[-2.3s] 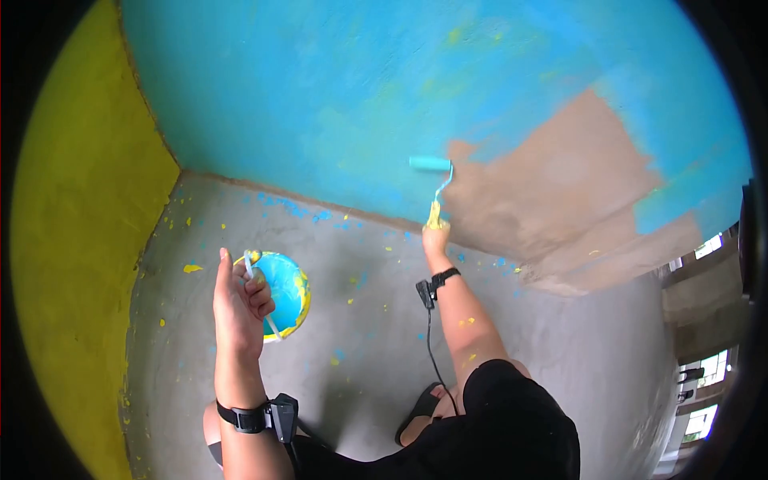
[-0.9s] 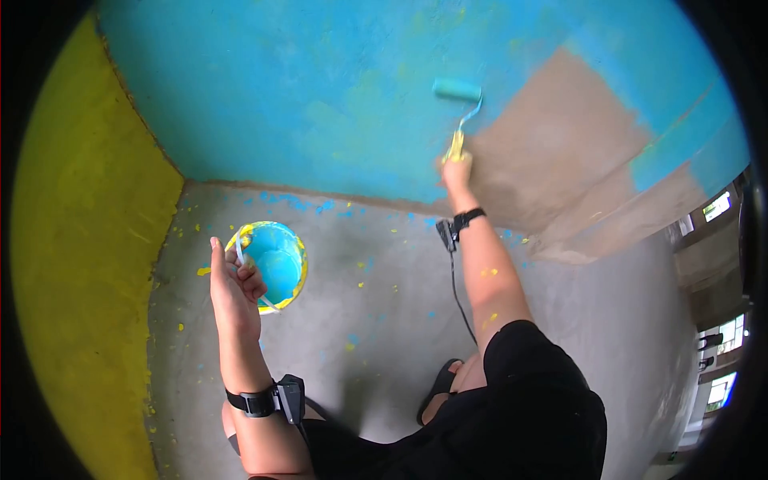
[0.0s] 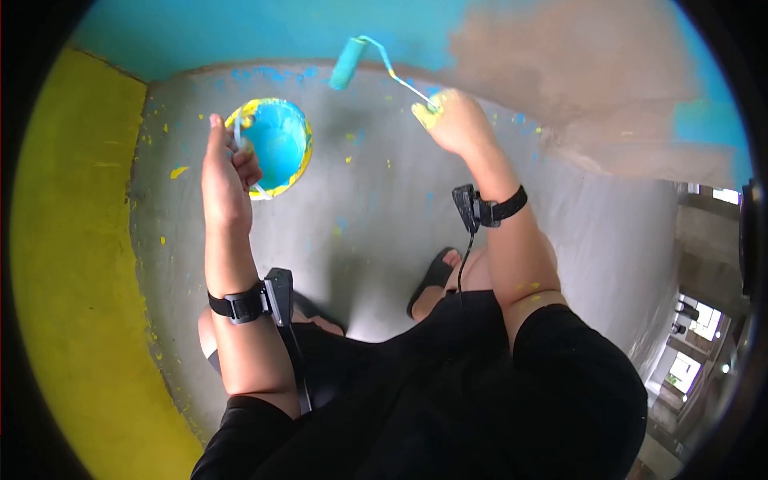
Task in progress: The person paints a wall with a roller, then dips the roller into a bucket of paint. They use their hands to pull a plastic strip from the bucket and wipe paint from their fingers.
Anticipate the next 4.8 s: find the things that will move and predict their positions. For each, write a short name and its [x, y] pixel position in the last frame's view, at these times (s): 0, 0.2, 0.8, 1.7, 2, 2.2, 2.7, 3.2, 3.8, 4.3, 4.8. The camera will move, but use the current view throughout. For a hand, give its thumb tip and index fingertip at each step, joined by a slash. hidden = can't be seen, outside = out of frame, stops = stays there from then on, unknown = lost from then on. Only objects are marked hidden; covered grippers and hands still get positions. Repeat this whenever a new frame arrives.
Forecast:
small paint roller: [391, 73] [369, 89] [394, 96] [343, 142] [337, 148] [342, 142] [336, 131] [337, 135] hidden hidden hidden
white bucket of blue paint: [268, 148] [285, 149] [286, 148] [296, 139] [308, 138] [313, 138] [297, 146] [296, 146] [297, 149] [304, 158] [306, 143]
left hand: [217, 114]/[248, 128] [218, 105]/[255, 121] [224, 119]/[259, 122] [221, 103]/[278, 110] [243, 99]/[300, 114] [259, 100]/[311, 116] [279, 102]/[312, 119] [355, 130]/[337, 121] [367, 167]/[351, 133] [366, 157]/[351, 133] [377, 147]/[362, 115]
right hand: [422, 110]/[438, 121] [410, 113]/[426, 126] [427, 118]/[442, 131] [392, 155]/[410, 166] [371, 164]/[393, 168] [373, 151]/[396, 156] [377, 98]/[390, 114] [391, 112]/[355, 209] [364, 133]/[324, 206] [359, 126]/[315, 174] [361, 130]/[348, 155]

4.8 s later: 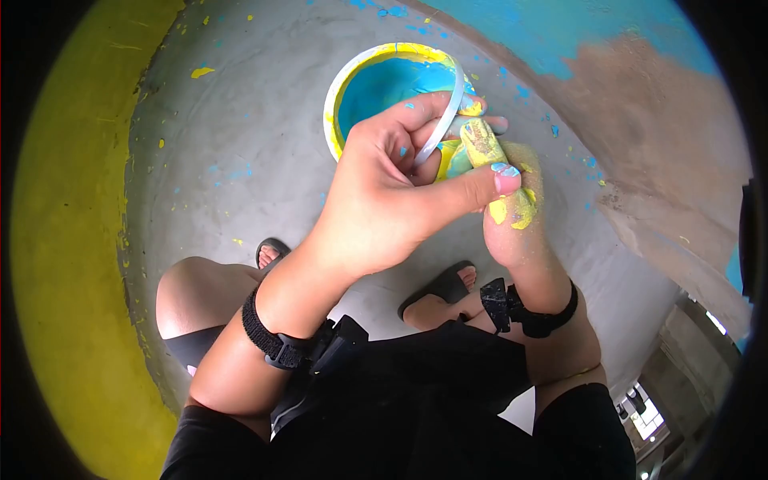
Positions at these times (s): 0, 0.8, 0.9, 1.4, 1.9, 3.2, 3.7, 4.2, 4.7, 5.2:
white bucket of blue paint: [400, 116] [401, 125] [393, 124] [386, 136] [405, 149] [415, 135] [410, 137] [407, 141] [406, 143] [406, 148]
left hand: [505, 178]/[494, 116] [447, 138]/[479, 129] [419, 141]/[469, 122] [422, 142]/[448, 156] [453, 161]/[482, 165] [492, 191]/[500, 139] [488, 194]/[493, 136] [493, 198]/[497, 142] [496, 191]/[493, 140] [495, 188]/[495, 145]
right hand: [488, 139]/[447, 157] [489, 139]/[454, 176] [491, 142]/[465, 189] [485, 176]/[500, 198] [498, 184]/[508, 215] [516, 163]/[504, 164] [515, 169]/[503, 171] [516, 166]/[506, 175] [526, 174]/[504, 174] [518, 165]/[505, 171]

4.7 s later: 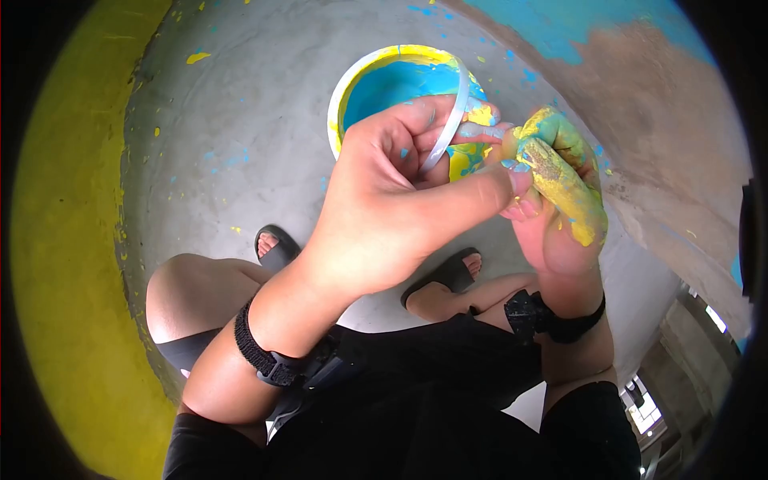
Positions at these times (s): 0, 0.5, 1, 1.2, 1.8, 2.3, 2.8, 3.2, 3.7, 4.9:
white bucket of blue paint: [407, 121] [407, 127] [413, 120] [414, 130] [429, 112] [428, 124] stops
left hand: [511, 179]/[507, 120] [510, 176]/[509, 126] [507, 196]/[506, 131] [509, 191]/[510, 131] [500, 210]/[504, 138] [507, 211]/[516, 136] [494, 219]/[511, 138] [479, 219]/[501, 143] [488, 208]/[505, 126] [490, 193]/[497, 128]
right hand: [544, 161]/[519, 159] [536, 150]/[520, 156] [537, 171]/[521, 168] [535, 160]/[519, 156] [512, 189]/[522, 171] [509, 212]/[521, 152] [512, 203]/[513, 156] [498, 236]/[508, 171] [487, 226]/[496, 162] [494, 204]/[492, 156]

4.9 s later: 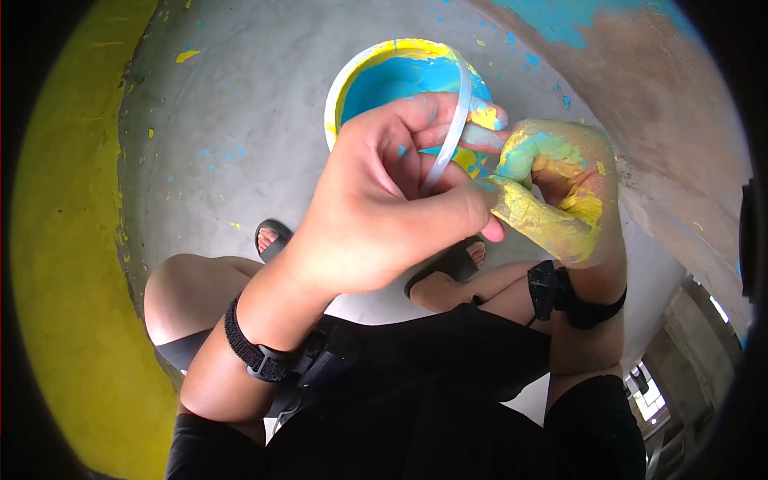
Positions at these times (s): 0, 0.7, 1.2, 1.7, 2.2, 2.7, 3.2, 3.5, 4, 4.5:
small paint roller: hidden hidden hidden hidden hidden hidden hidden hidden [453, 123] [437, 70]
white bucket of blue paint: [408, 119] [401, 122] [400, 127] [394, 122] [394, 129] [407, 131] [397, 152] [411, 149] [378, 126] [363, 95]
left hand: [483, 201]/[493, 122] [479, 187]/[489, 127] [479, 192]/[489, 132] [495, 165]/[490, 150] [507, 189]/[497, 185] [520, 220]/[507, 206] [514, 243]/[505, 219] [504, 237]/[492, 229] [370, 50]/[424, 120] [343, 18]/[391, 60]
right hand: [490, 206]/[488, 153] [499, 196]/[507, 192] [490, 188]/[494, 173] [569, 124]/[550, 120] [534, 169]/[479, 132] [534, 203]/[475, 137] [538, 225]/[475, 144] [528, 245]/[480, 158] [568, 98]/[542, 63] [706, 151]/[590, 35]

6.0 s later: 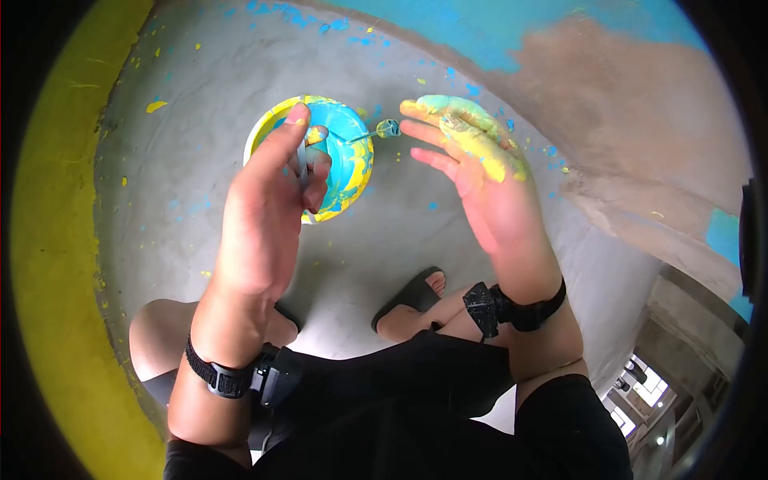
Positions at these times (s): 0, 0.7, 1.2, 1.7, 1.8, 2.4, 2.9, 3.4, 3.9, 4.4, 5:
small paint roller: [359, 138] [347, 135] [382, 135] [378, 160] [378, 168] [367, 150] [370, 163] [377, 177] [376, 175] [391, 189] [414, 204]
white bucket of blue paint: [308, 158] [296, 155] [306, 154] [322, 165] [323, 167] [315, 163] [313, 170] [316, 173] [322, 175] [337, 186] [349, 191]
left hand: [286, 112]/[315, 124] [300, 101]/[318, 133] [373, 133]/[362, 145] [409, 207]/[378, 167] [411, 214]/[380, 168] [397, 179]/[362, 162] [403, 214]/[373, 165] [418, 261]/[383, 189] [416, 231]/[376, 184] [432, 242]/[406, 200] [420, 245]/[406, 208]
right hand: [463, 113]/[428, 107] [394, 152]/[407, 113] [427, 151]/[430, 94] [393, 171]/[425, 93] [390, 172]/[430, 90] [398, 171]/[444, 92] [400, 178]/[432, 98] [387, 187]/[434, 95] [389, 182]/[431, 91] [382, 187]/[422, 87] [374, 189]/[407, 88]

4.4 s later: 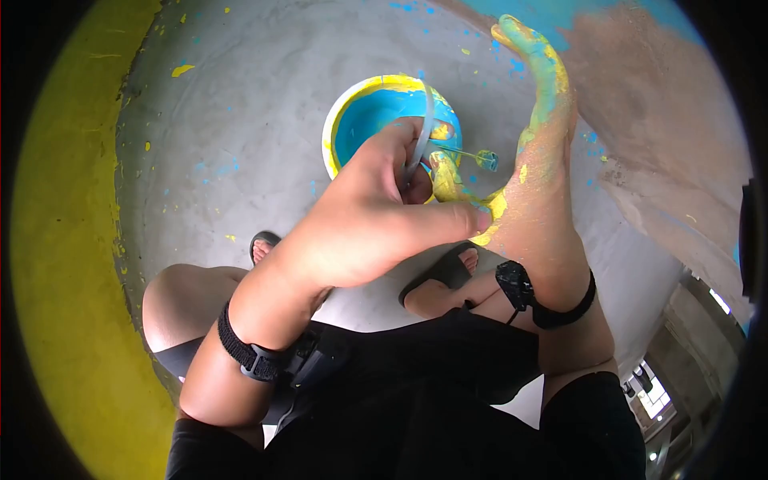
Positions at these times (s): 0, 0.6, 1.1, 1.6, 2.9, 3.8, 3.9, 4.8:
small paint roller: [454, 150] [476, 170] [465, 176] hidden [441, 115] [434, 164] [434, 165] [431, 155]
white bucket of blue paint: [391, 142] [404, 150] [394, 148] [391, 155] [379, 123] [392, 149] [390, 146] [383, 142]
left hand: [498, 215]/[466, 165] [481, 216]/[465, 174] [475, 221]/[456, 178] [487, 202]/[459, 165] [372, 95]/[390, 118] [442, 148]/[427, 154] [442, 151]/[427, 157] [455, 152]/[438, 173]
right hand: [441, 148]/[498, 41] [428, 152]/[473, 44] [426, 194]/[464, 62] [424, 189]/[467, 61] [456, 157]/[490, 88] [452, 179]/[464, 173] [450, 180]/[462, 174] [449, 173]/[456, 177]

